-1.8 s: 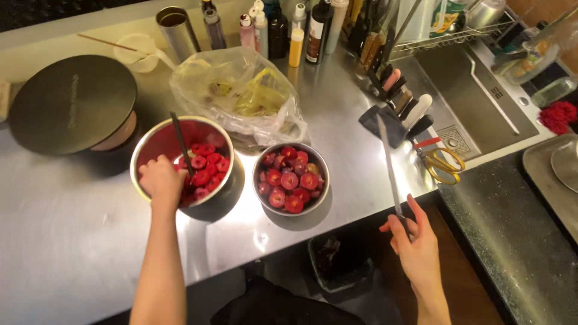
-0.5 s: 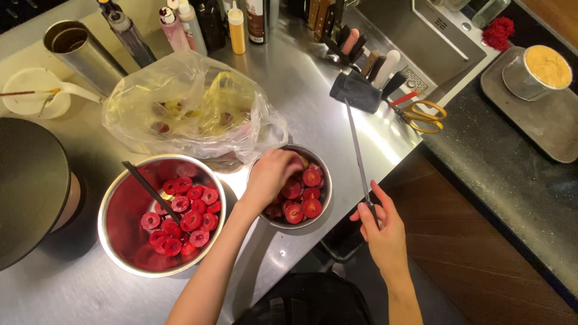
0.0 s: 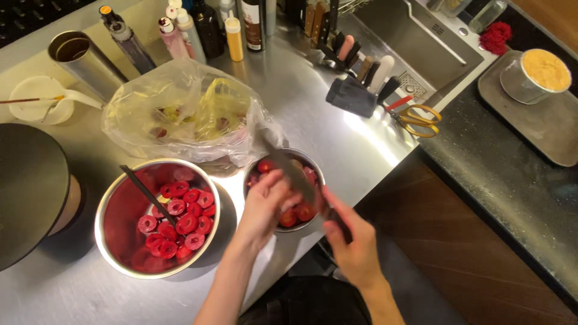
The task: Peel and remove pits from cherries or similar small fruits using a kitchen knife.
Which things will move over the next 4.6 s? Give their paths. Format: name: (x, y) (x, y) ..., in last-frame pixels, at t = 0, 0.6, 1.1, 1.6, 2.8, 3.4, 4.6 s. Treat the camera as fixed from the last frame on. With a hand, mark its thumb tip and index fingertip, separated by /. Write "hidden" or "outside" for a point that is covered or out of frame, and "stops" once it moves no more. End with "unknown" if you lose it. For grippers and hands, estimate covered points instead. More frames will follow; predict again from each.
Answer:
large kitchen knife: (303, 185) (428, 180) (498, 201) (492, 203) (470, 220) (463, 215) (483, 245)
red plum half: (313, 177) (395, 208) (474, 229) (484, 237) (469, 241) (430, 240) (487, 240)
left hand: (284, 181)/(289, 170) (393, 210)/(383, 193) (383, 225)/(374, 221) (466, 236)/(460, 220) (452, 237)/(445, 221) (425, 241)/(424, 230) (460, 238)/(455, 220)
right hand: (332, 216)/(333, 186) (391, 222)/(393, 202) (464, 233)/(462, 224) (484, 240)/(467, 228) (480, 239)/(445, 228) (455, 245)/(434, 219) (516, 287)/(524, 247)

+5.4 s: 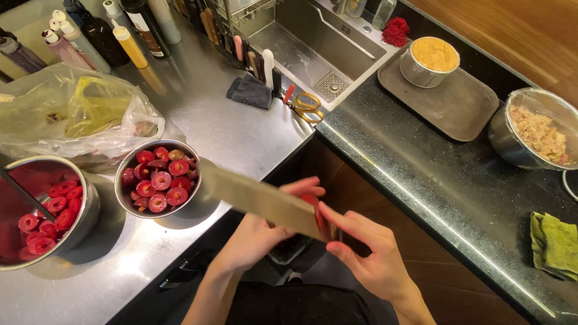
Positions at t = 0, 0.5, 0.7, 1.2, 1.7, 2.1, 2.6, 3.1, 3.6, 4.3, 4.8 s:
large kitchen knife: (284, 212) (285, 179) (288, 172) (278, 189) (272, 213) (270, 217) (264, 227) (270, 223) (262, 230) stops
red plum half: (308, 204) (312, 185) (312, 182) (312, 190) (304, 199) (305, 205) (302, 206) stops
left hand: (304, 221)/(316, 191) (308, 200)/(310, 173) (306, 195)/(309, 169) (304, 210)/(309, 179) (303, 234)/(303, 186) (297, 238)/(308, 194) (291, 223)/(299, 191) (289, 224)/(303, 202) (298, 227)/(304, 192) (292, 242)/(299, 199) (299, 234)/(303, 195)
right hand: (324, 250)/(323, 208) (326, 221)/(325, 180) (330, 214)/(325, 178) (322, 227)/(322, 186) (317, 246)/(321, 198) (324, 251)/(319, 203) (314, 255)/(315, 202) (323, 256)/(318, 209) (329, 253)/(316, 210) (319, 256)/(313, 207) (321, 256)/(316, 209)

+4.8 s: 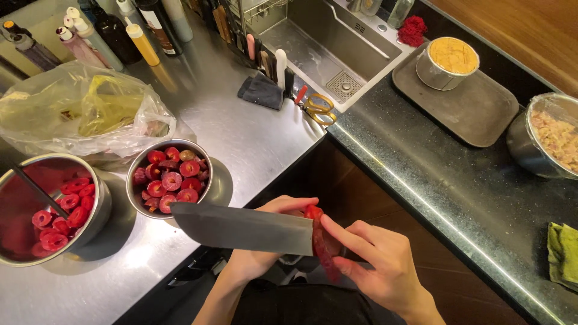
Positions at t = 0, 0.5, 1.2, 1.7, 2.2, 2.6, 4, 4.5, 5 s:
large kitchen knife: (271, 232) (271, 227) (271, 235) (284, 221) (275, 225) (277, 224) (281, 228) (278, 227) (283, 213)
left hand: (310, 241)/(314, 200) (313, 246)/(306, 198) (302, 224)/(315, 198) (312, 242)/(311, 197) (297, 215)/(308, 188) (312, 234)/(313, 196) (312, 243)/(311, 200) (315, 244)/(299, 203) (311, 241)/(296, 229)
right hand: (332, 263)/(328, 215) (324, 262)/(326, 213) (330, 260)/(326, 217) (329, 260)/(329, 213) (328, 264)/(329, 215) (326, 264)/(332, 213) (327, 267)/(330, 218) (320, 268)/(328, 209) (334, 267)/(322, 218)

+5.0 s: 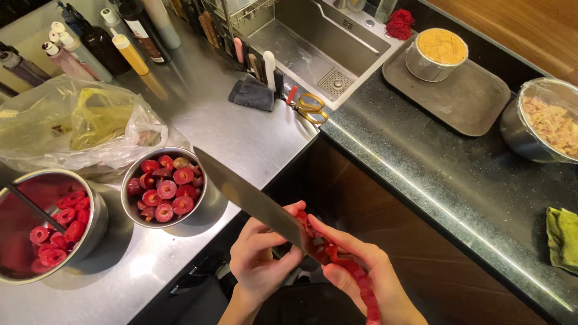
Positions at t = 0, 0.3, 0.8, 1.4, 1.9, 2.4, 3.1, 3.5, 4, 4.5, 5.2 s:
large kitchen knife: (275, 217) (281, 207) (317, 187) (307, 207) (246, 235) (255, 215) (327, 182) (275, 161) (261, 166) (237, 173) (237, 166)
red plum half: (302, 220) (302, 220) (281, 221) (255, 215) (268, 219) (277, 214) (156, 213) hidden hidden hidden hidden
left hand: (305, 244)/(288, 233) (307, 239)/(294, 235) (304, 240)/(291, 233) (253, 221)/(249, 196) (276, 228)/(270, 206) (287, 235)/(274, 207) (169, 213)/(156, 200) (62, 210)/(33, 216) (45, 205)/(33, 206) (190, 170)/(196, 159) (163, 176)/(164, 170)
right hand: (329, 268)/(315, 219) (321, 259)/(312, 217) (333, 218)/(313, 215) (319, 221)/(318, 207) (287, 262)/(284, 220) (297, 252)/(290, 220) (321, 206)/(327, 205) (269, 189)/(278, 180) (243, 194)/(251, 188) (225, 197)/(231, 190) (226, 195)/(231, 187)

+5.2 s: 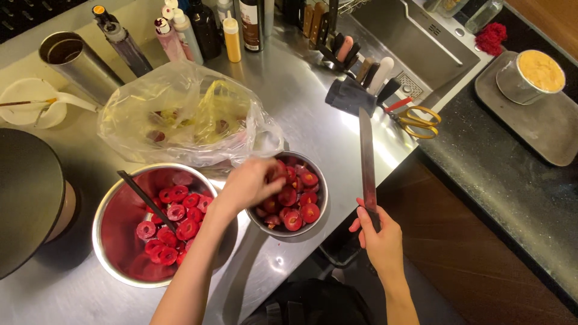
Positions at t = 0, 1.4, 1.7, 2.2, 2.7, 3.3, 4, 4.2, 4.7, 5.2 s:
large kitchen knife: (368, 181) (367, 183) (365, 179) (369, 185) (379, 187) (392, 206) (508, 277) (505, 282) (514, 283) (506, 292)
dark red plum half: hidden hidden hidden hidden (288, 188) (366, 183) (484, 248) (483, 252) (495, 257) (509, 271)
left hand: (282, 183)/(279, 175) (290, 175)/(294, 154) (279, 207)/(285, 199) (272, 214)/(287, 197) (290, 198)/(288, 187) (355, 186)/(361, 180) (484, 260)/(480, 243) (486, 264)/(479, 248) (496, 270)/(489, 250) (509, 282)/(507, 261)
right hand: (360, 210)/(356, 201) (358, 209)/(354, 199) (357, 208)/(352, 198) (361, 212)/(356, 201) (370, 217)/(363, 206) (435, 253)/(422, 214) (541, 314)/(548, 274) (539, 319)/(547, 275) (557, 324)/(553, 273) outside/(544, 275)

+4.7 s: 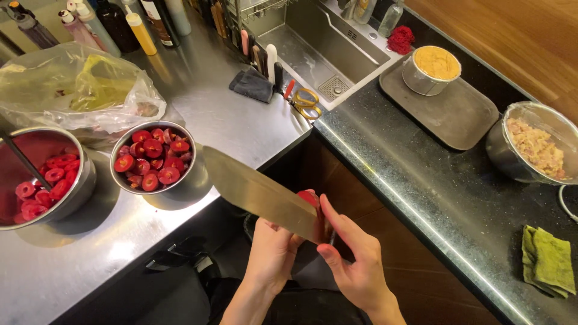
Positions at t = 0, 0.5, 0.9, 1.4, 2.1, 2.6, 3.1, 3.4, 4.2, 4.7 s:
large kitchen knife: (284, 208) (281, 218) (277, 216) (275, 222) (270, 237) (276, 231) (270, 224) (266, 239) (269, 240) (254, 250)
dark red plum half: (308, 200) (308, 208) (310, 203) (308, 209) (304, 210) (306, 211) (308, 205) (305, 210) (309, 214) (301, 215)
left hand: (302, 210)/(309, 197) (299, 215)/(314, 202) (311, 233)/(308, 190) (301, 239)/(303, 199) (302, 238)/(308, 197) (300, 256)/(309, 200) (306, 242)/(309, 191) (300, 245)/(309, 193) (299, 252)/(314, 192) (293, 217)/(310, 204)
right hand: (316, 244)/(325, 201) (333, 253)/(328, 208) (321, 248)/(327, 201) (325, 253)/(323, 205) (323, 264)/(327, 208) (335, 261)/(325, 208) (327, 255)/(325, 208) (325, 262)/(324, 210) (334, 265)/(327, 219) (318, 271)/(318, 223)

